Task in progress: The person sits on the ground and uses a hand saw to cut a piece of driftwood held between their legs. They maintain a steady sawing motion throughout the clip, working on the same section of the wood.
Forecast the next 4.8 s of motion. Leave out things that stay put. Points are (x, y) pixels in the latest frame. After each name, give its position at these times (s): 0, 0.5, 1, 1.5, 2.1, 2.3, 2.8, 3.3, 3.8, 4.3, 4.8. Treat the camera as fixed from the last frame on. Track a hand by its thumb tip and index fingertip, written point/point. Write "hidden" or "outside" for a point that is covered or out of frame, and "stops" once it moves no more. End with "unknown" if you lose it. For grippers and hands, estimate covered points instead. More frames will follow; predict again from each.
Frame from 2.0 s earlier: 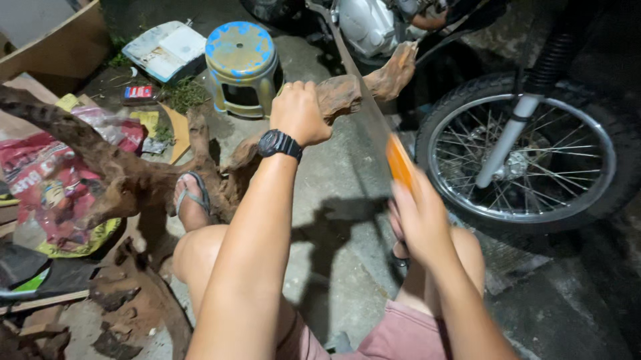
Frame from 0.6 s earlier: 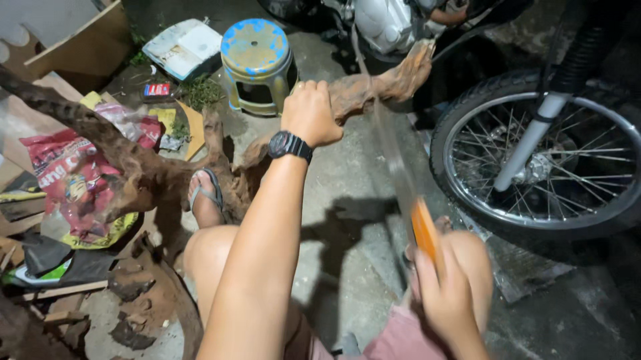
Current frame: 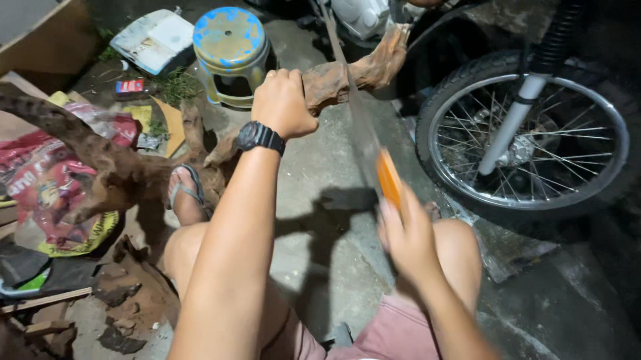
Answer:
hand saw with orange handle: (367, 130) (351, 85) (355, 92) (382, 196) (384, 206) (356, 96) (384, 205) (363, 144) (350, 76) (354, 96) (351, 98)
large branching piece of driftwood: (224, 148) (225, 151) (230, 147) (228, 150) (225, 149) (227, 148) (228, 147) (223, 144) (226, 147) (216, 159) (209, 173)
left hand: (314, 121)/(297, 92) (310, 121)/(296, 92) (312, 120)/(298, 91) (319, 127)/(299, 95) (308, 123)/(297, 98) (315, 121)/(299, 95) (320, 122)/(299, 93) (306, 119)/(295, 93) (319, 124)/(297, 90) (313, 140)/(307, 94) (266, 166)/(250, 137)
right hand: (386, 211)/(385, 190) (361, 162)/(363, 144) (370, 165)/(372, 148) (399, 284)/(403, 261) (406, 300)/(410, 264) (369, 168)/(370, 154) (396, 303)/(403, 273) (382, 227)/(378, 210) (357, 158)/(356, 140) (355, 181)/(357, 165) (355, 177)/(356, 167)

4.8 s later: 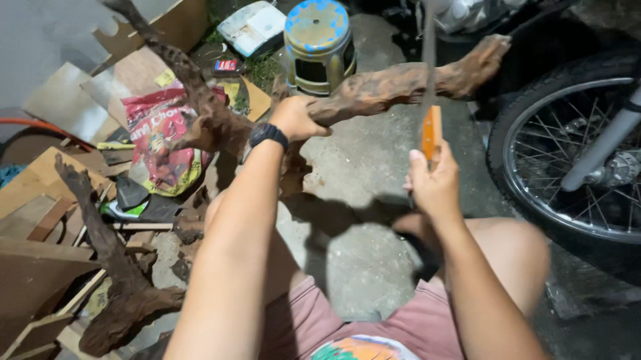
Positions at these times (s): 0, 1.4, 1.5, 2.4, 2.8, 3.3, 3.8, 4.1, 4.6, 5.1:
hand saw with orange handle: (430, 80) (484, 78) (486, 77) (488, 72) (506, 182) (478, 86) (484, 106) (471, 124) (472, 128) (467, 129)
large branching piece of driftwood: (285, 135) (326, 148) (326, 148) (341, 135) (346, 137) (343, 133) (337, 136) (325, 144) stops
left hand: (335, 137)/(325, 110) (381, 153)/(365, 127) (382, 154)/(367, 127) (438, 116)/(423, 72) (432, 122)/(428, 73) (427, 120)/(427, 73) (426, 129)/(432, 90) (412, 144)/(420, 98) (412, 149)/(420, 100) (413, 130)/(416, 111)
right hand: (418, 159)/(421, 150) (493, 161)/(508, 134) (497, 160)/(513, 134) (495, 146)/(507, 118) (519, 274)/(531, 247) (475, 162)/(487, 147) (460, 183)/(477, 166) (449, 206)/(468, 184) (446, 209)/(464, 186) (442, 213)/(460, 197)

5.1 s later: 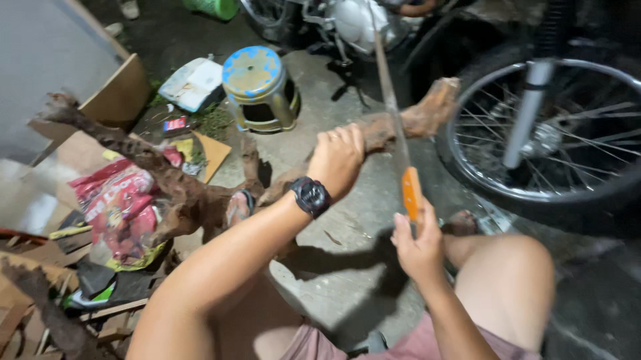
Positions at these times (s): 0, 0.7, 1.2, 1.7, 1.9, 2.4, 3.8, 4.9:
hand saw with orange handle: (400, 140) (402, 143) (401, 145) (401, 146) (401, 147) (402, 147) (400, 147) (443, 246)
left hand: (354, 152)/(351, 134) (355, 154)/(351, 132) (358, 165)/(356, 133) (359, 167)/(356, 134) (360, 168)/(356, 134) (360, 169)/(356, 134) (358, 164)/(356, 133) (370, 170)/(368, 128)
right hand: (401, 221)/(413, 202) (400, 220)/(407, 226) (398, 221)/(407, 226) (398, 223)/(406, 226) (397, 223)/(405, 226) (397, 223)/(406, 228) (396, 224)/(404, 226) outside/(501, 318)

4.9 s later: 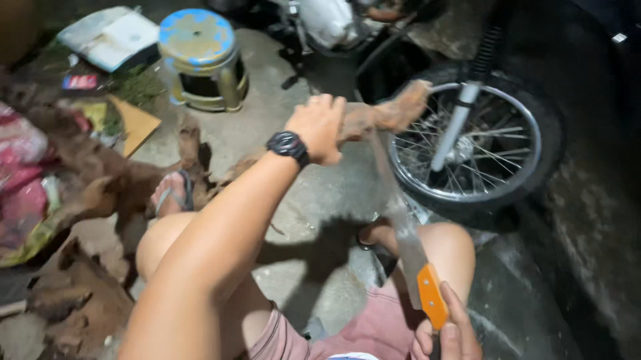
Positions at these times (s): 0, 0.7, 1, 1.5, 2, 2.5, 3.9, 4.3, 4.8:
hand saw with orange handle: (405, 232) (393, 213) (371, 118) (387, 203) (373, 112) (374, 115) (392, 201) (360, 93) (368, 111)
large branching piece of driftwood: (247, 168) (241, 161) (244, 158) (243, 156) (256, 158) (254, 156) (235, 158) (239, 151) (243, 159)
left hand: (337, 160)/(340, 119) (326, 148)/(332, 102) (327, 147)/(329, 99) (328, 149)/(332, 103) (326, 145)/(325, 94) (332, 146)/(328, 93) (321, 138)/(317, 92) (322, 128)/(320, 84) (327, 130)/(316, 107)
right hand: (452, 332)/(450, 292) (429, 300)/(429, 262) (389, 180)/(389, 153) (419, 277)/(414, 250) (381, 166)/(381, 142) (382, 186)/(398, 159) (415, 286)/(424, 261) (373, 161)/(377, 144) (385, 181)/(395, 159)

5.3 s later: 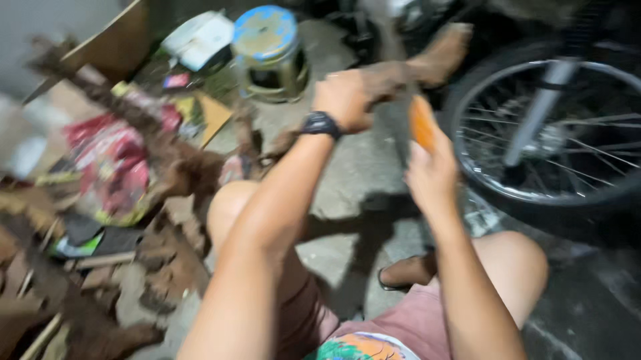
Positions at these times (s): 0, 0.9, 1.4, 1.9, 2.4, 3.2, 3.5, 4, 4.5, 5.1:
hand saw with orange handle: (406, 80) (416, 130) (401, 65) (405, 80) (436, 180) (407, 105) (409, 122) (401, 75) (405, 85) (415, 133)
right hand: (419, 151)/(427, 123) (439, 210)/(447, 184) (412, 131)/(416, 114) (419, 146)/(419, 131) (457, 262)/(470, 240) (414, 172)/(429, 158) (422, 197)/(426, 182) (409, 149)/(414, 132) (413, 150)/(417, 133) (426, 206)/(431, 193)

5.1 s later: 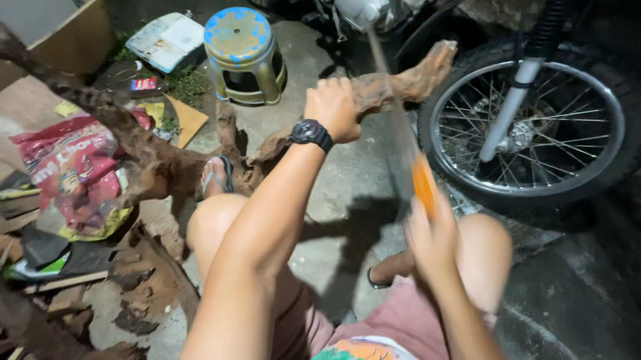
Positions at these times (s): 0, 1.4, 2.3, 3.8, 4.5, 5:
hand saw with orange handle: (405, 135) (390, 76) (404, 158) (397, 122) (388, 87) (403, 155)
left hand: (356, 124)/(345, 98) (350, 125)/(343, 98) (350, 123)/(342, 94) (349, 122)/(342, 93) (350, 120)/(342, 88) (343, 128)/(340, 96)
right hand: (419, 208)/(423, 194) (393, 143)/(397, 130) (419, 236)/(422, 212) (406, 196)/(406, 185) (392, 153)/(396, 141) (419, 237)/(420, 231)

